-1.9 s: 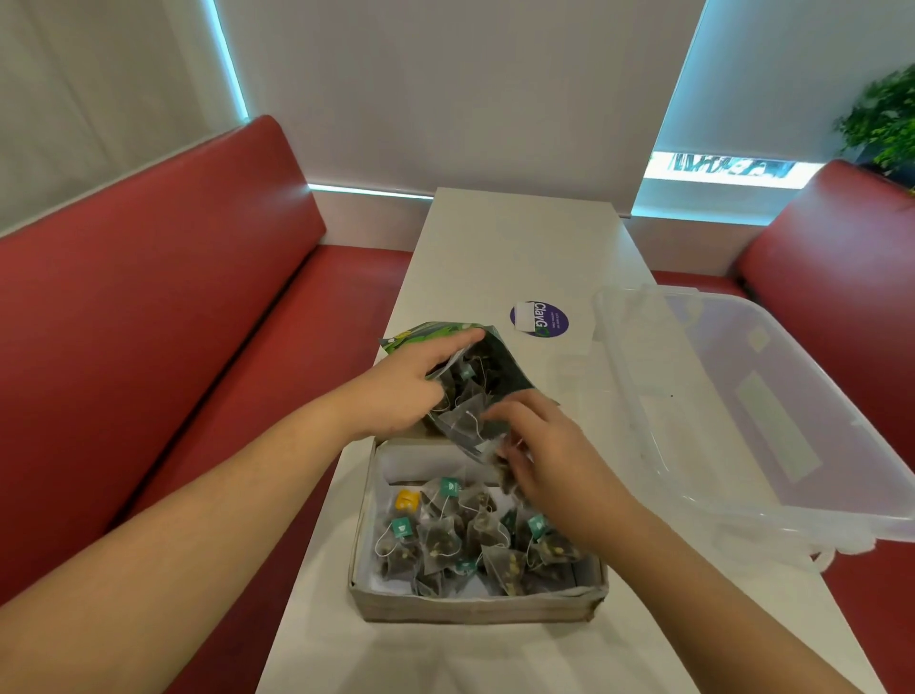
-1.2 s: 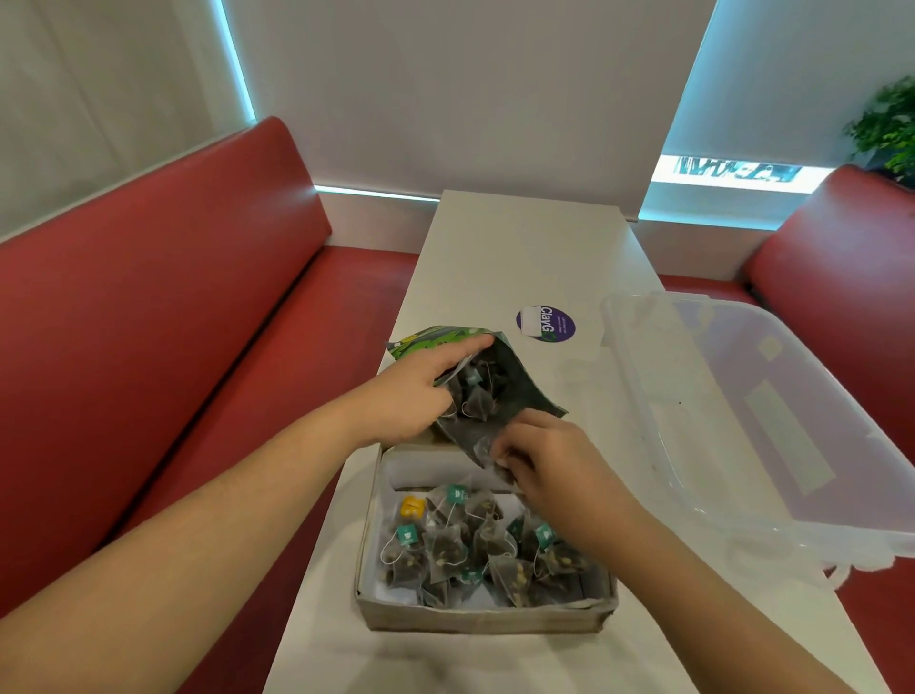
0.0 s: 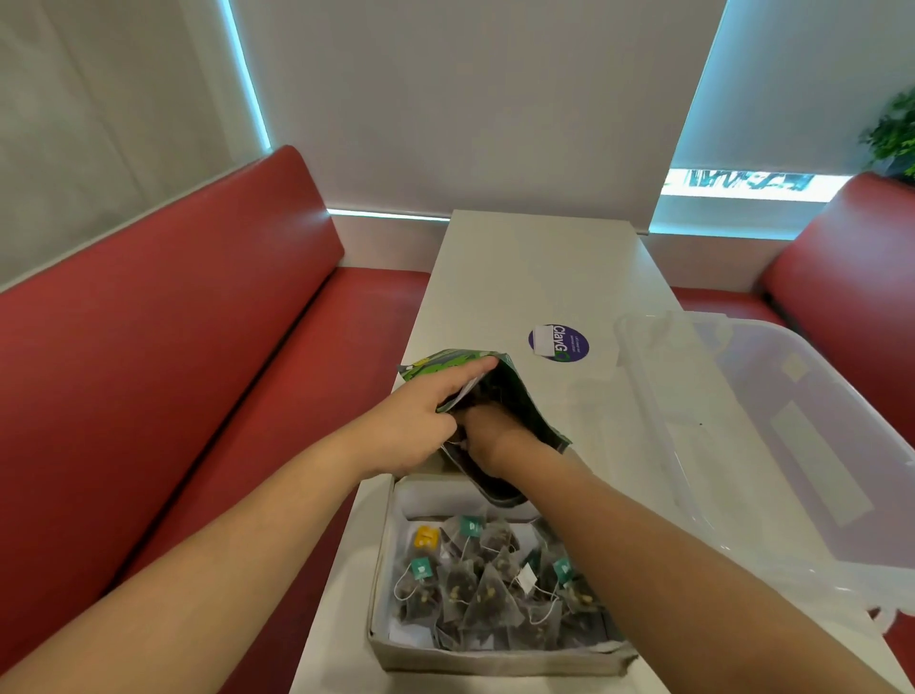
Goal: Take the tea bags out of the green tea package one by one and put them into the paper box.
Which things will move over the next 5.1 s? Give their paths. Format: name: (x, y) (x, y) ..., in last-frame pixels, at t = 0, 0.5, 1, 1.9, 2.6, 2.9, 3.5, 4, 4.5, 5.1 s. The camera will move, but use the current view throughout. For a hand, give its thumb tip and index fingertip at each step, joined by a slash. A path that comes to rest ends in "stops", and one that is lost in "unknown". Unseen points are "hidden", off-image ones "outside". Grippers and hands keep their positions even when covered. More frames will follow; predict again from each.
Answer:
green tea pouch: (483, 408) (482, 408) (490, 422) (494, 391) (490, 381) (500, 391) (509, 388) (504, 377) (501, 381) (506, 407)
pyramid tea bag with white tag: hidden (493, 470) (414, 594) (418, 621) stops
pyramid tea bag with teal tag: hidden hidden hidden hidden (487, 406) (509, 494) (527, 528) (527, 528) (527, 528) hidden
pyramid mesh tea bag: hidden hidden hidden hidden hidden hidden hidden hidden (489, 398) (482, 503)
left hand: (437, 428)/(492, 358) (435, 427)/(490, 359) (441, 427)/(491, 363) (431, 378)/(487, 332) (433, 376)/(496, 331) (438, 378)/(501, 332) (444, 387)/(511, 338) (437, 381)/(504, 331) (439, 384)/(502, 335) (445, 393)/(508, 346)
right hand: (457, 438)/(454, 419) (517, 491)/(500, 489) (448, 592)/(424, 590) (456, 423)/(451, 397) (498, 436)/(477, 416) (528, 536)/(499, 505) (480, 424)/(458, 378) (465, 403)/(461, 399) (527, 442)/(507, 442) (503, 553)/(473, 534)

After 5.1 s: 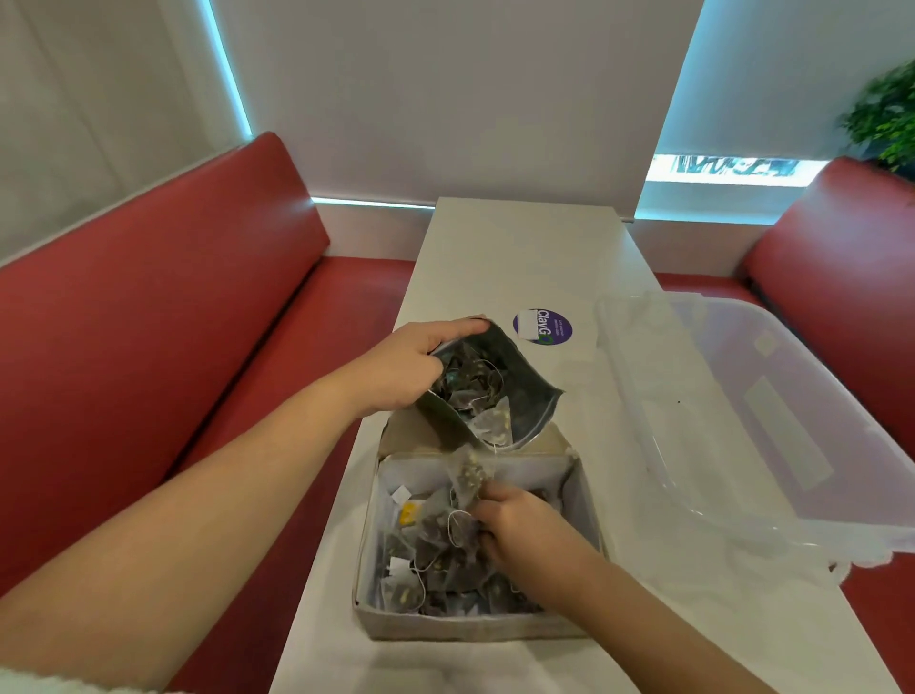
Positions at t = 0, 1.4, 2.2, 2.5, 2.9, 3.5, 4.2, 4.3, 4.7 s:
green tea pouch: (486, 384) (489, 383) (500, 369) (492, 361) (493, 366) (495, 374) (501, 359) (497, 362) (497, 373)
pyramid tea bag with teal tag: (493, 424) (421, 583) stops
pyramid mesh tea bag: hidden hidden hidden hidden (500, 401) (425, 504) stops
right hand: (484, 525)/(455, 508) (518, 495)/(519, 494) (450, 394)/(442, 366) (452, 391)/(451, 378) (510, 411)/(490, 407) (434, 497)/(413, 470) (465, 398)/(460, 385) (455, 402)/(452, 382) (482, 417)/(475, 412)

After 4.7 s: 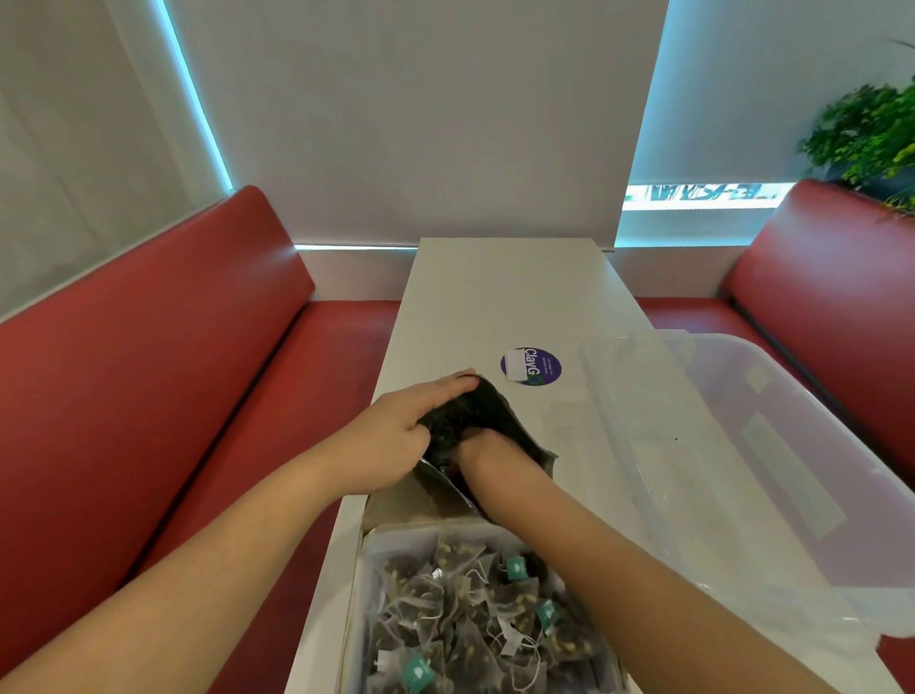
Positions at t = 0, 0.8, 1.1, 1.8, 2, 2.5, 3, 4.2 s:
green tea pouch: (479, 426) (484, 395) (490, 381) (500, 410) (485, 405) (483, 405) (454, 389) (434, 412)
pyramid mesh tea bag: hidden (521, 559) (514, 590) hidden hidden hidden hidden hidden
pyramid tea bag with white tag: hidden hidden hidden hidden hidden (443, 446) (460, 411) (501, 596)
left hand: (411, 432)/(478, 376) (428, 396)/(468, 336) (433, 383)/(460, 315) (439, 427)/(484, 351) (437, 421)/(480, 346) (417, 424)/(464, 353) (397, 406)/(447, 330) (376, 416)/(419, 345)
right hand: (468, 469)/(461, 463) (537, 574)/(512, 568) (524, 536)/(502, 515) (429, 461)/(424, 426) (428, 455)/(431, 426) (459, 449)/(448, 437) (470, 410)/(450, 389) (525, 604)/(492, 555)

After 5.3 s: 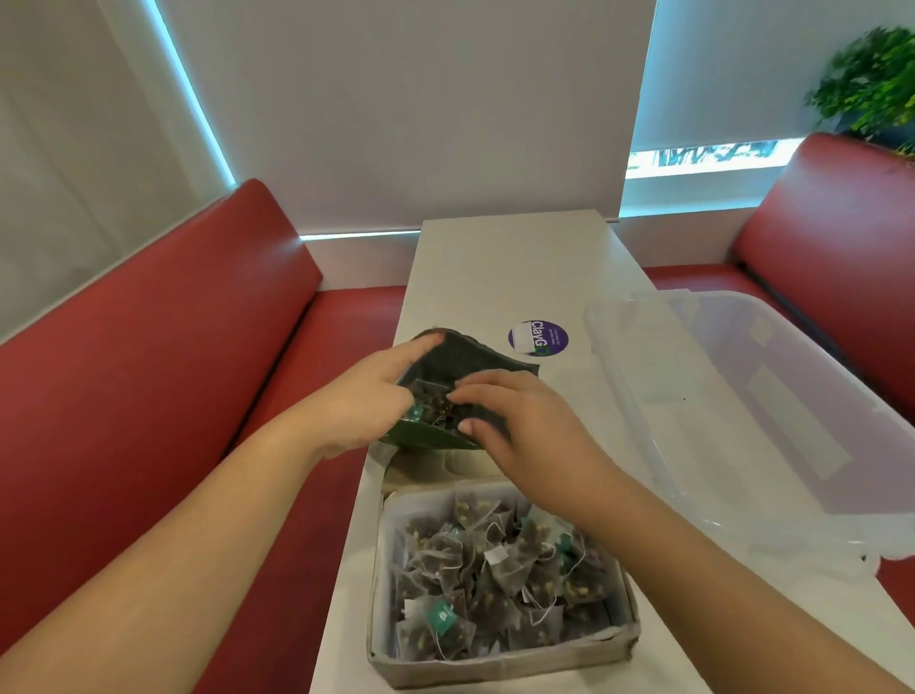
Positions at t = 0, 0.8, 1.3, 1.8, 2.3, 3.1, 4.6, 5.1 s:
green tea pouch: (455, 384) (459, 388) (459, 391) (457, 381) (464, 398) (454, 398) (440, 421) (440, 403)
pyramid mesh tea bag: hidden hidden (454, 413) (508, 475) (506, 531) hidden hidden hidden
pyramid tea bag with white tag: hidden hidden hidden (463, 424) (471, 437) (450, 440) (550, 570) hidden
left hand: (404, 402)/(448, 332) (401, 399)/(459, 334) (399, 400)/(450, 335) (399, 388)/(438, 321) (400, 405)/(443, 338) (407, 407)/(451, 340) (380, 377)/(378, 404) (388, 378)/(395, 395)
right hand: (461, 421)/(445, 388) (421, 430)/(421, 426) (462, 426)/(457, 429) (517, 528)/(507, 535) (524, 535)/(509, 528) (479, 455)/(461, 461) (472, 444)/(488, 365) (475, 402)/(488, 328)

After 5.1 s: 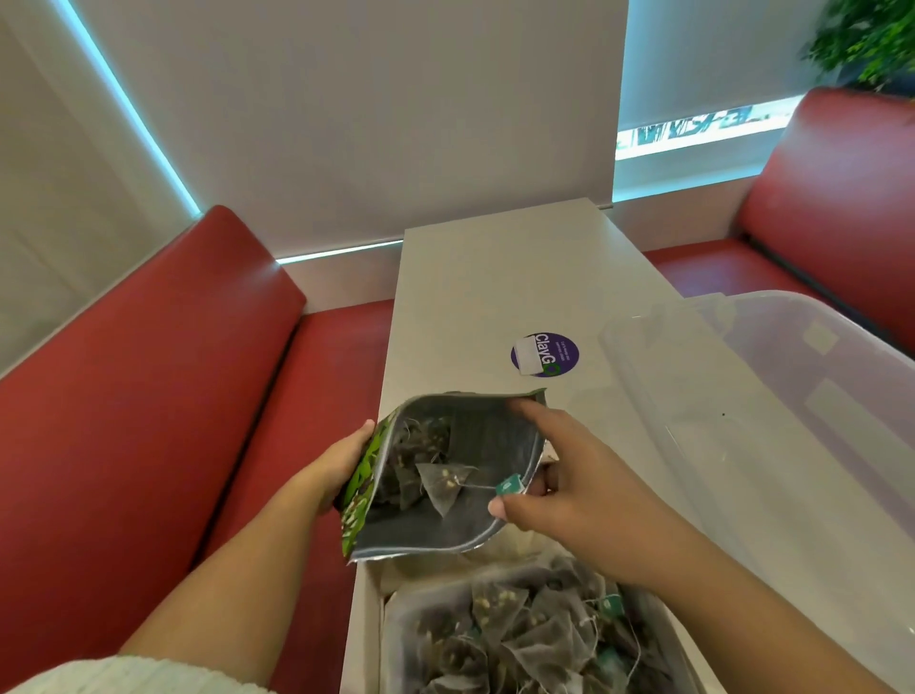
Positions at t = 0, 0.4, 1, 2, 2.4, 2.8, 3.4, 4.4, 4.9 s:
green tea pouch: (440, 472) (413, 481) (370, 481) (377, 477) (384, 513) (392, 481) (394, 474) (391, 446) (393, 452)
pyramid tea bag with teal tag: (443, 484) (430, 488) (434, 551) hidden hidden hidden hidden hidden hidden
left hand: (378, 434)/(389, 450) (329, 404)/(339, 442) (252, 428)/(267, 463) (240, 432)/(250, 462) (228, 389)/(233, 420) (214, 346)/(213, 366) (217, 331)/(211, 349) (208, 298)/(204, 311) (233, 303)/(220, 312)
right hand: (484, 497)/(490, 396) (501, 546)/(520, 416) (590, 622)/(573, 631) (529, 639)/(512, 562) outside/(544, 471) (485, 686)/(569, 481) outside/(562, 472) (477, 610)/(541, 463) (467, 596)/(502, 496)

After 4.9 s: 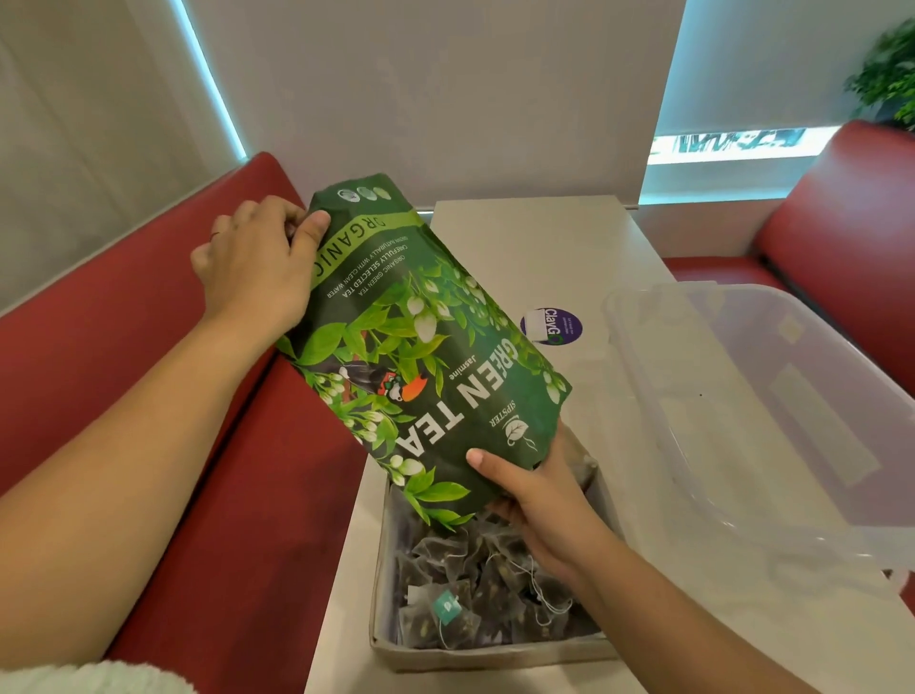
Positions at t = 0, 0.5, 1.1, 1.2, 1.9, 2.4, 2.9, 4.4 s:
green tea pouch: (422, 351) (401, 409) (396, 428) (397, 429) (388, 424) (383, 423) (391, 431) (363, 430)
pyramid mesh tea bag: hidden hidden (482, 472) (483, 472) (511, 467) hidden hidden hidden
pyramid mesh tea bag: hidden hidden hidden hidden hidden hidden (464, 448) (441, 444)
left hand: (316, 212)/(299, 222) (301, 300)/(296, 328) (291, 347)/(290, 381) (293, 348)/(291, 380) (290, 351)/(296, 378) (288, 348)/(294, 374) (292, 355)/(298, 377) (264, 361)/(274, 379)
right hand: (466, 461)/(501, 404) (492, 495)/(508, 435) (496, 512)/(498, 491) (501, 496)/(500, 477) (511, 475)/(493, 466) (466, 493)/(444, 441) (534, 505)/(516, 492) (471, 466)/(465, 458)

